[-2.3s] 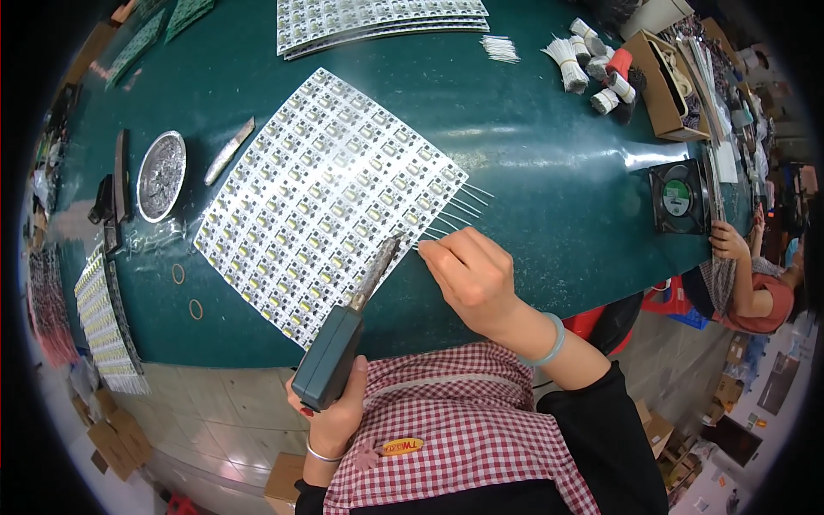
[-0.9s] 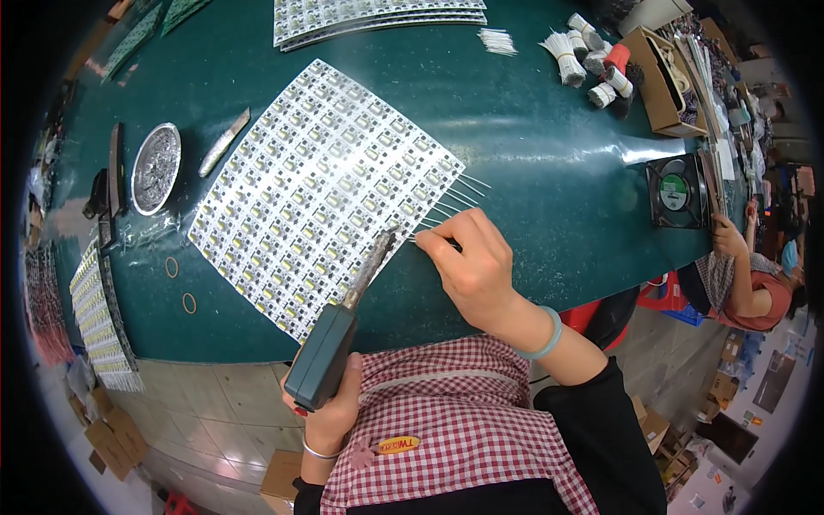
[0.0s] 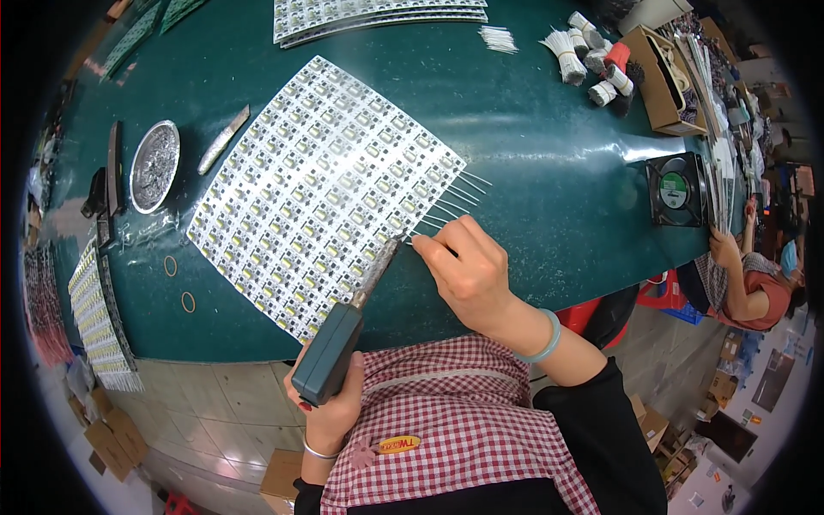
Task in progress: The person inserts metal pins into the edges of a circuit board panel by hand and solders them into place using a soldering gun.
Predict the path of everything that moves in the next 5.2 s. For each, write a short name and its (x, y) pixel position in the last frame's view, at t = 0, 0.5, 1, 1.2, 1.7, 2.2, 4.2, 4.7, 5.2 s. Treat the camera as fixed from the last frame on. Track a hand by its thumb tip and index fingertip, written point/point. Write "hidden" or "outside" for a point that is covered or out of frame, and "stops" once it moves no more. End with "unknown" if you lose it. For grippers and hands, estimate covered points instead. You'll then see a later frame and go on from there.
short white wire pin: hidden hidden (424, 249) (424, 252) (416, 236) (410, 234) (413, 234) (418, 241) (418, 241)
right hand: (431, 256)/(424, 241) (429, 250)/(422, 240) (450, 259)/(437, 243) (449, 258)/(439, 242) (431, 246)/(425, 238) (421, 241)/(419, 236) (426, 248)/(419, 238) (428, 262)/(425, 253) (417, 255)/(413, 246)

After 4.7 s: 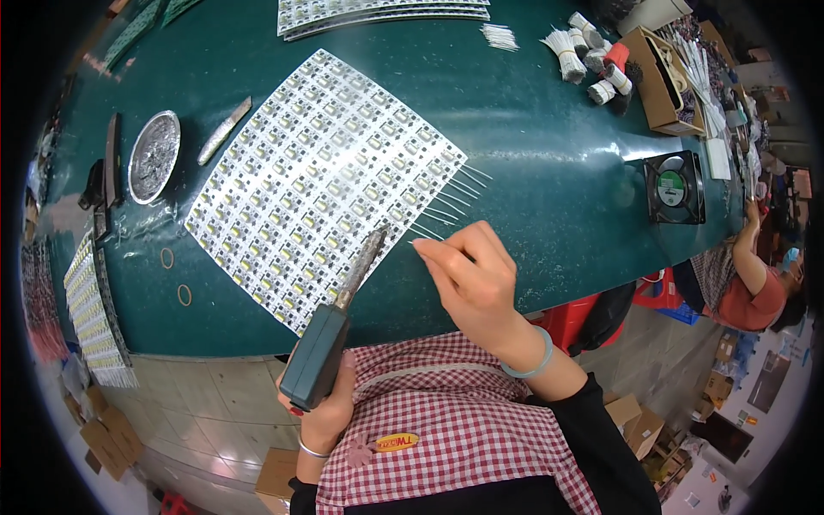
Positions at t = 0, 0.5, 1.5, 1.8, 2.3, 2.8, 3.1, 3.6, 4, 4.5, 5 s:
dark green soldering gun: (323, 337) (330, 340) (333, 342) (335, 339) (162, 372) (161, 326) (280, 336) (324, 340) (328, 341) (317, 346) (314, 346)
short white wire pin: hidden hidden hidden hidden hidden (442, 264) (403, 245) (400, 241) (399, 244) (400, 243) (413, 250)
left hand: (349, 360)/(325, 335) (353, 360)/(330, 338) (351, 361)/(332, 342) (354, 358)/(337, 343) (198, 361)/(158, 348) (198, 337)/(170, 315) (313, 362)/(282, 331) (347, 361)/(333, 347) (348, 361)/(337, 346) (341, 367)/(325, 348) (342, 367)/(319, 344)
right hand: (429, 255)/(426, 245) (418, 249)/(414, 238) (417, 248)/(412, 239) (417, 248)/(412, 239) (418, 247)/(413, 238) (447, 255)/(448, 248) (411, 251)/(414, 246) (407, 249)/(410, 249) (408, 249)/(411, 250) (408, 249)/(412, 250) (452, 257)/(457, 249)

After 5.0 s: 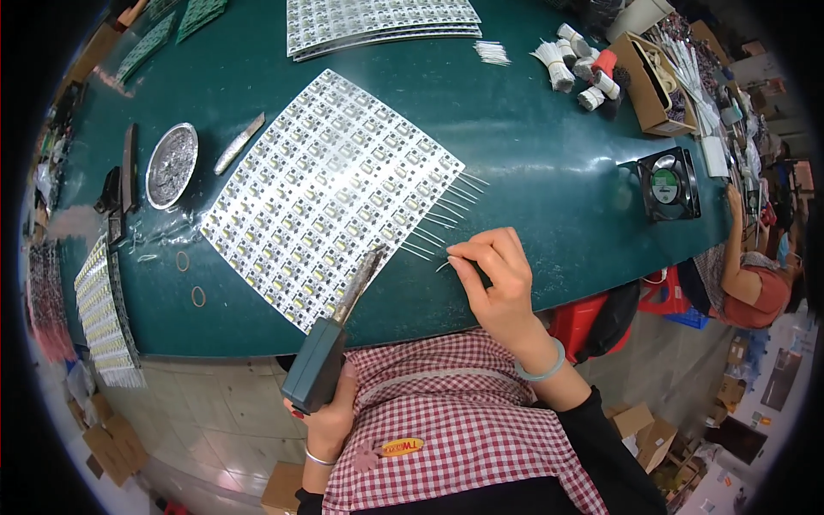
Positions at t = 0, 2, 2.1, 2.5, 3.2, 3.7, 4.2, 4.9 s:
dark green soldering gun: (322, 349) (329, 360) (330, 358) (332, 350) (340, 342) (326, 349) (95, 349) (180, 303)
short white wire pin: (416, 254) (397, 255) (396, 254) (407, 261) stops
left hand: (349, 370)/(327, 347) (355, 378)/(337, 359) (354, 376)/(336, 356) (357, 372)/(336, 349) (357, 363)/(340, 344) (349, 367)/(333, 353) (137, 318)/(124, 311) (213, 316)/(197, 299)
right hand: (453, 261)/(457, 252) (404, 259)/(407, 260) (403, 260)/(407, 259) (416, 251)/(421, 249) (411, 250)/(417, 249) (411, 252)/(418, 252) (410, 254)/(414, 251) (365, 303)/(367, 293)

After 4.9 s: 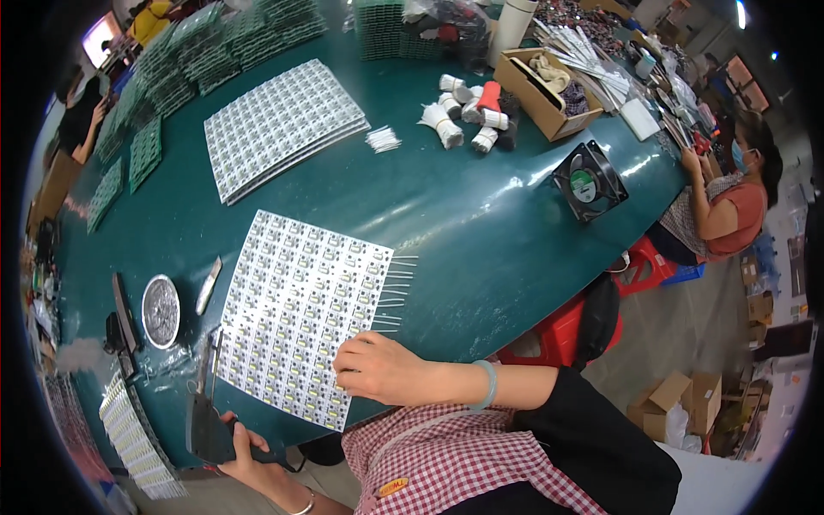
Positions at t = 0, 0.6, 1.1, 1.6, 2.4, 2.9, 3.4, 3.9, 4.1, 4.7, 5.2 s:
dark green soldering gun: (207, 420) (214, 418) (220, 403) (231, 395) (280, 417) (305, 424) (307, 425) (310, 422) (310, 419) (299, 423) (323, 446)
bunch of short white wire pins: hidden hidden (382, 143) (380, 147) (382, 165) (392, 204) (409, 210) (427, 217) (431, 204) (396, 269) (369, 354)
left hand: (236, 424)/(219, 414) (250, 422)/(230, 416) (257, 410)/(241, 407) (265, 413)/(248, 409) (312, 429)/(300, 422) (338, 439)/(321, 425) (346, 445)/(326, 426) (348, 443)/(317, 412) (348, 441)/(318, 409) (335, 444)/(298, 417) (352, 456)/(327, 441)
right hand: (351, 387)/(348, 379) (387, 151)/(387, 144) (386, 153)/(389, 153) (386, 153)/(388, 152) (395, 168)/(394, 166) (418, 202)/(414, 203) (434, 206)/(429, 204) (444, 216)/(439, 217) (446, 199)/(444, 200) (406, 275)/(405, 270) (388, 357)/(377, 351)

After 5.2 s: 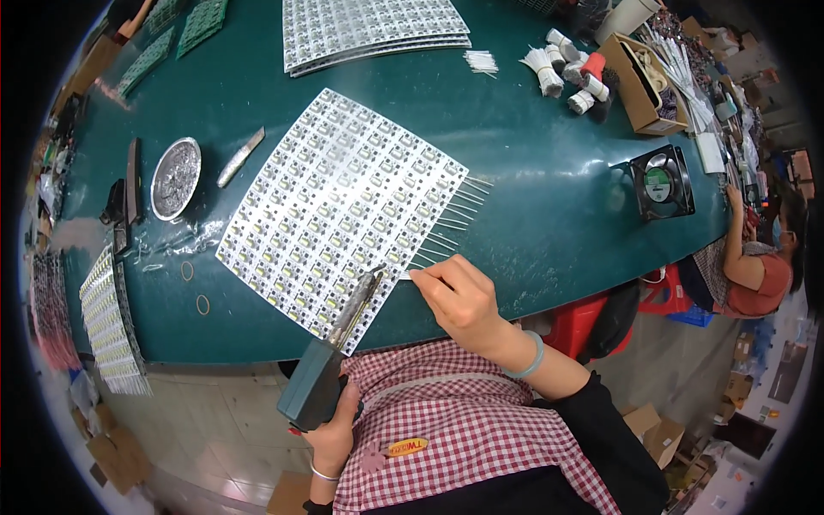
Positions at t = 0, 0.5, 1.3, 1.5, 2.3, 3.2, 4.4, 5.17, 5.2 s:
dark green soldering gun: (318, 370) (339, 367) (341, 362) (327, 371) (333, 377) (329, 384) (122, 393) (292, 368) (298, 373)
bunch of short white wire pins: (407, 276) (406, 275) (408, 273) (405, 275) (402, 283) (401, 284) (407, 286) (398, 294) (398, 294)
left hand: (348, 388)/(324, 364) (364, 386)/(345, 368) (360, 382)/(351, 374) (353, 391)/(339, 376) (356, 398)/(336, 376) (356, 398)/(338, 384) (160, 373)/(120, 362) (322, 391)/(288, 353) (331, 392)/(301, 360)
right hand: (426, 286)/(418, 275) (426, 289)/(417, 272) (425, 288)/(417, 271) (425, 289)/(416, 271) (422, 295)/(412, 284) (422, 301)/(412, 282) (426, 299)/(418, 282) (418, 304)/(408, 294) (418, 306)/(408, 293)

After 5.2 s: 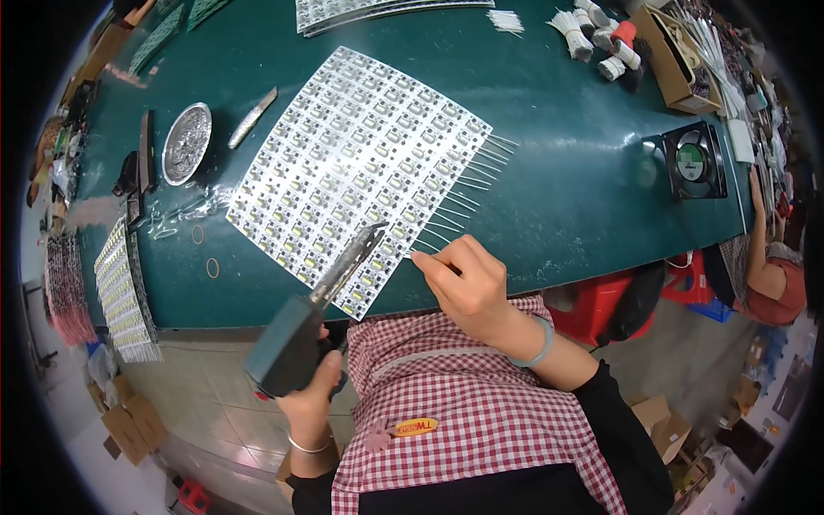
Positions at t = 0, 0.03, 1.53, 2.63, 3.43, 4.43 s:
dark green soldering gun: (296, 331) (303, 336) (333, 350) (347, 352) (338, 359) (345, 357)
left hand: (326, 356)/(293, 315) (335, 357)/(306, 324) (359, 367)/(341, 347) (364, 369)/(354, 359) (362, 375)/(341, 353) (365, 372)/(351, 360)

